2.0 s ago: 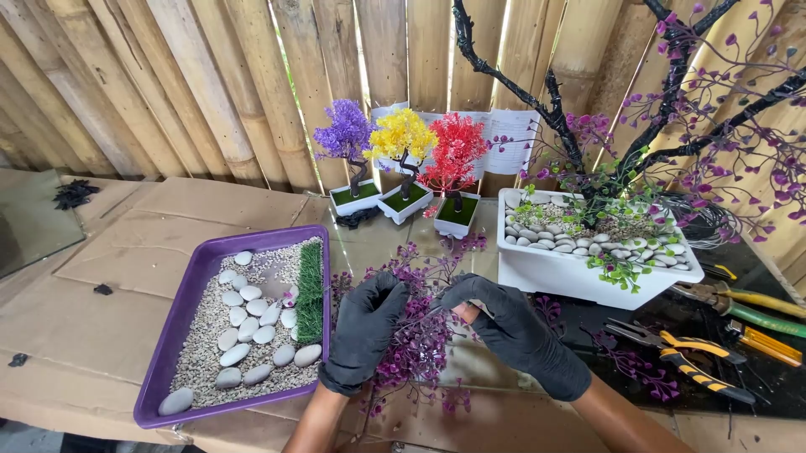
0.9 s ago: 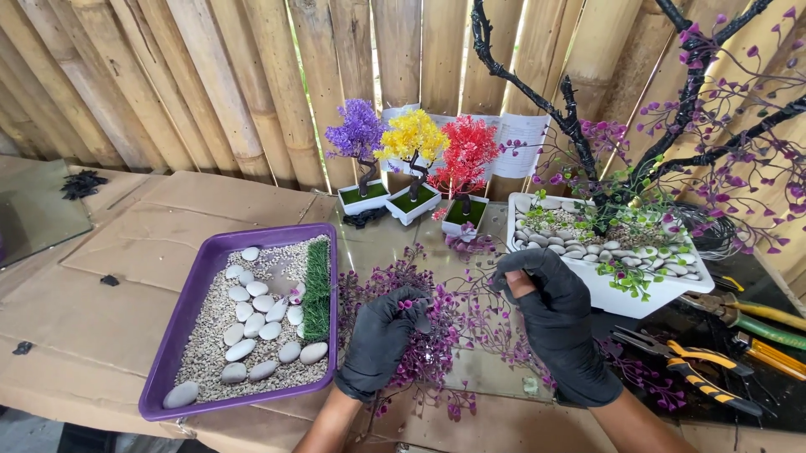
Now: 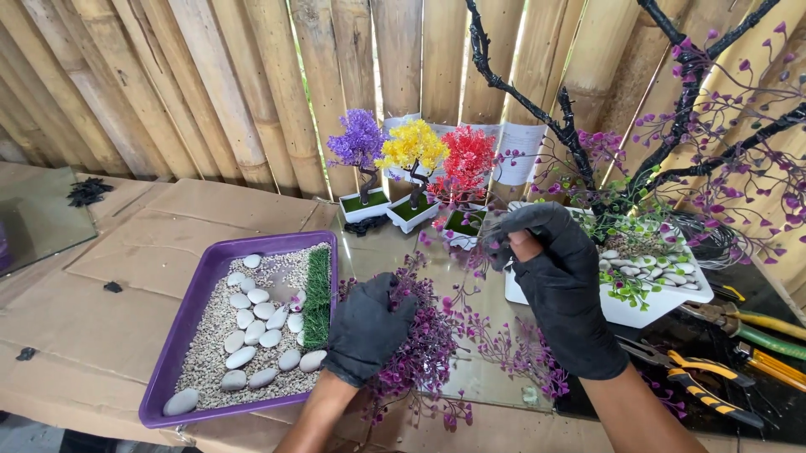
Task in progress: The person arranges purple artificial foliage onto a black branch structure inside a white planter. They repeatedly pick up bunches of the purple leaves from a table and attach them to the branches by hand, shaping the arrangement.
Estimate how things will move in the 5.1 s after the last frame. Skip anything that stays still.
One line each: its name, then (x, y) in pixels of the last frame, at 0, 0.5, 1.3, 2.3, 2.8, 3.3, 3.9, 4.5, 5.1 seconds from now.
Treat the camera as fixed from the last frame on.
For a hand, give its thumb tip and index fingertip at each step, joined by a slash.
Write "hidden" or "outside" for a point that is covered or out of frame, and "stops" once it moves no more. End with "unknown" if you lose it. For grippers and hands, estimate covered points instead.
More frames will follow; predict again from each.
purple leaf sprig: (463, 258) (440, 274) (406, 272) (412, 237) (506, 157) (618, 142) outside outside outside
left hand: (414, 296)/(397, 295) (448, 304)/(436, 263) (416, 263)/(412, 251) (416, 241)/(424, 228) (503, 172)/(509, 149) (616, 182)/(617, 178) (793, 21)/(786, 12) (789, 52)/(779, 42) (792, 50)/(778, 53)
right hand: (516, 232)/(514, 223) (473, 248)/(461, 246) (458, 250)/(456, 239) (477, 273)/(480, 258) (565, 200)/(547, 199) (642, 183)/(631, 189) (686, 282)/(672, 273) outside outside

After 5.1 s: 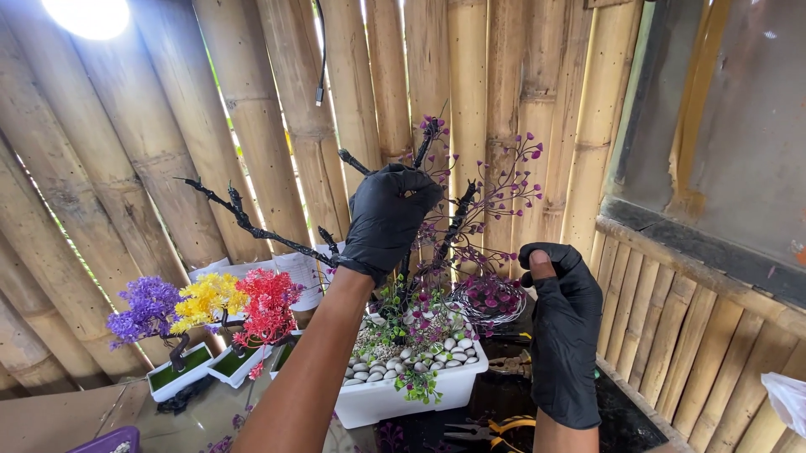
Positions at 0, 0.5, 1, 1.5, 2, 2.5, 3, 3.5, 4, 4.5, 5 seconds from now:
purple leaf sprig: (437, 148) (449, 149) (446, 149) (442, 148) (447, 147) (451, 156) (455, 155) (459, 159) (457, 167) (443, 168) (440, 181)
left hand: (439, 189)/(434, 191) (438, 189)/(435, 196) (435, 189)/(435, 187) (431, 190)/(430, 188) (434, 191)/(432, 188) (446, 194)/(441, 193) (448, 188)/(445, 193) (448, 189)/(448, 195) (454, 191)/(449, 195) (437, 182)/(429, 190) (309, 229)/(305, 221)
right hand: (536, 254)/(525, 252) (500, 256)/(496, 236) (493, 271)/(489, 232) (486, 260)/(484, 223) (482, 259)/(480, 223) (480, 259)/(479, 225) (476, 258)/(474, 227) (464, 256)/(463, 226) (461, 260)/(461, 230) (478, 266)/(476, 235) (508, 290)/(509, 246)

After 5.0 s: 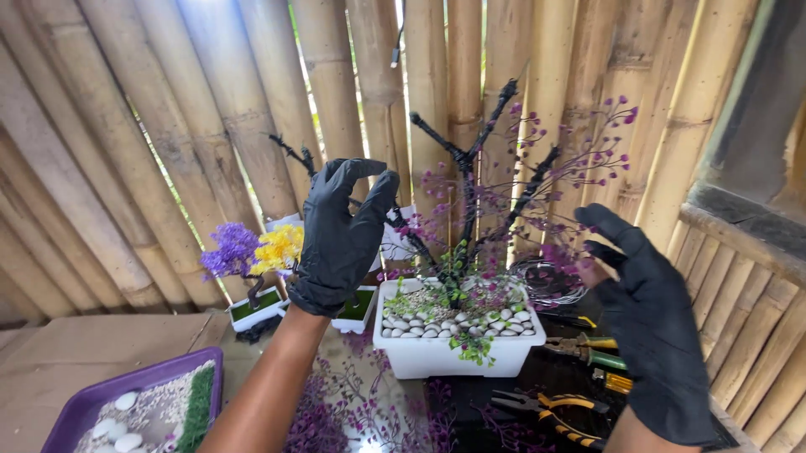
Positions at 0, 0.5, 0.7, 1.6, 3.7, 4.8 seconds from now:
left hand: (391, 182)/(386, 175) (333, 379)/(342, 362) (332, 393)/(336, 376) (341, 400)/(315, 359) (186, 417)/(205, 421) outside/(324, 450)
right hand: (583, 260)/(588, 216) (618, 341)/(593, 284) (345, 406)/(339, 397) (379, 382)/(363, 355) unknown

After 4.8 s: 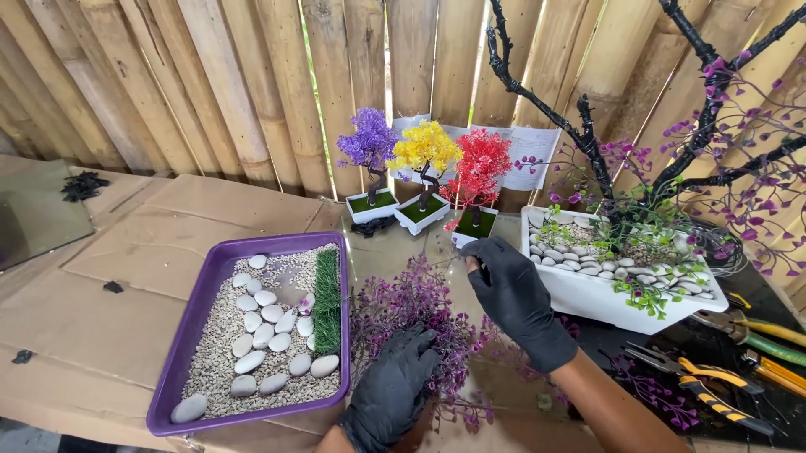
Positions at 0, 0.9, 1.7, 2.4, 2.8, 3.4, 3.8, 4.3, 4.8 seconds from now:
purple leaf sprig: (441, 267) (460, 297) (513, 275) (517, 273) (510, 251) (679, 184) (780, 166) (728, 129) (714, 145)
purple leaf sprig: hidden hidden (421, 278) (375, 241) (491, 251) (636, 195) (687, 165) (689, 128) (698, 154)
left hand: (431, 373)/(441, 348) (433, 338)/(454, 321) (437, 303)/(436, 288) (407, 272)/(419, 264) (544, 295)/(558, 279) (682, 217)/(686, 212) (738, 223)/(735, 200) (746, 182)/(756, 177) (761, 210)/(764, 193)
right hand: (473, 258)/(467, 249) (500, 286)/(500, 278) (571, 262)/(571, 250) (569, 282)/(566, 271) (541, 287)/(547, 269) (703, 256)/(736, 231) (747, 230)/(776, 225) (715, 231)/(738, 222) (692, 235)/(717, 220)

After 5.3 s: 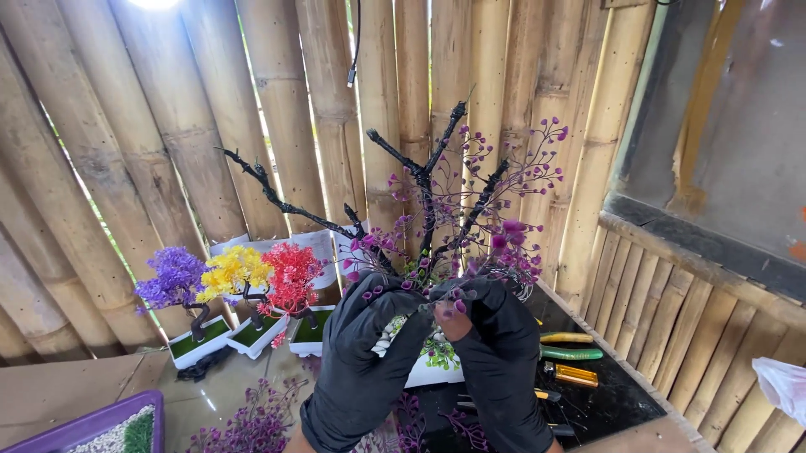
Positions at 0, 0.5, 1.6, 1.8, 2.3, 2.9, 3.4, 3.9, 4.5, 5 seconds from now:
purple leaf sprig: (501, 254) (550, 348) (565, 189) (565, 188) (556, 187) (559, 193) (549, 204) (557, 203) (559, 206) (555, 209)
purple leaf sprig: (375, 262) (434, 242) (502, 136) (501, 133) (497, 137) (499, 135) (495, 139) (491, 138) stops
left hand: (422, 314)/(419, 304) (446, 303)/(448, 277) (502, 176)/(507, 141) (501, 176)/(504, 142) (495, 177)/(500, 145) (513, 174)/(503, 136) (512, 176)/(506, 136) (507, 179)/(502, 154) (507, 178)/(499, 157) (501, 176)/(497, 161)
right hand: (440, 316)/(465, 292) (469, 314)/(480, 293) (519, 196)/(528, 191) (515, 193)/(523, 188) (509, 193)/(515, 186) (511, 192)/(516, 184) (502, 195)/(505, 188) (502, 200)/(504, 191) stops

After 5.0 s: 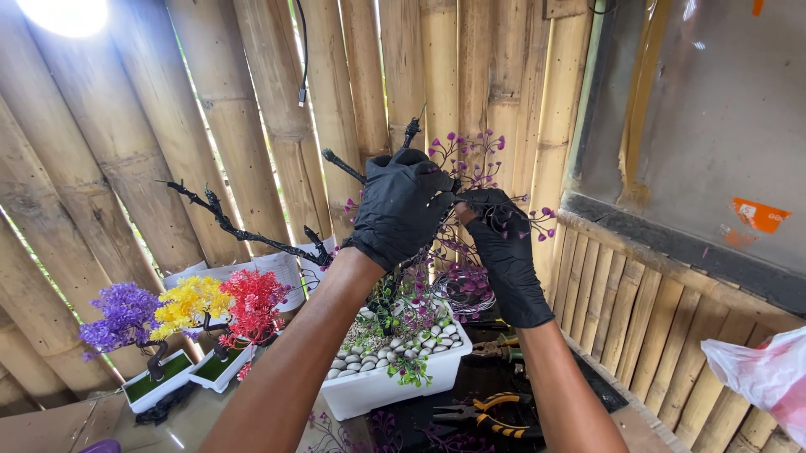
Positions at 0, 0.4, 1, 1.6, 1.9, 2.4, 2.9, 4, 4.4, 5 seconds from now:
purple leaf sprig: (514, 219) (502, 243) (504, 235) stops
purple leaf sprig: (443, 151) (379, 107) (389, 283) (398, 349) (426, 315) (445, 248) (487, 181) (451, 135) stops
left hand: (459, 191)/(455, 175) (394, 152)/(406, 135) (389, 309)/(413, 288) (384, 395)/(386, 376) (397, 378)/(400, 365) (401, 333)/(405, 321) (418, 244)/(419, 235) (459, 257)/(445, 213) (468, 266)/(457, 215) (478, 266)/(460, 212)
right hand: (460, 215)/(460, 203) (489, 247)/(487, 233) (534, 301)/(531, 277) (402, 351)/(407, 350) (425, 320)/(429, 326) (453, 290)/(448, 288) (444, 222)/(441, 214) (441, 180)/(442, 178) (445, 178)/(446, 178) (445, 181)/(448, 184)

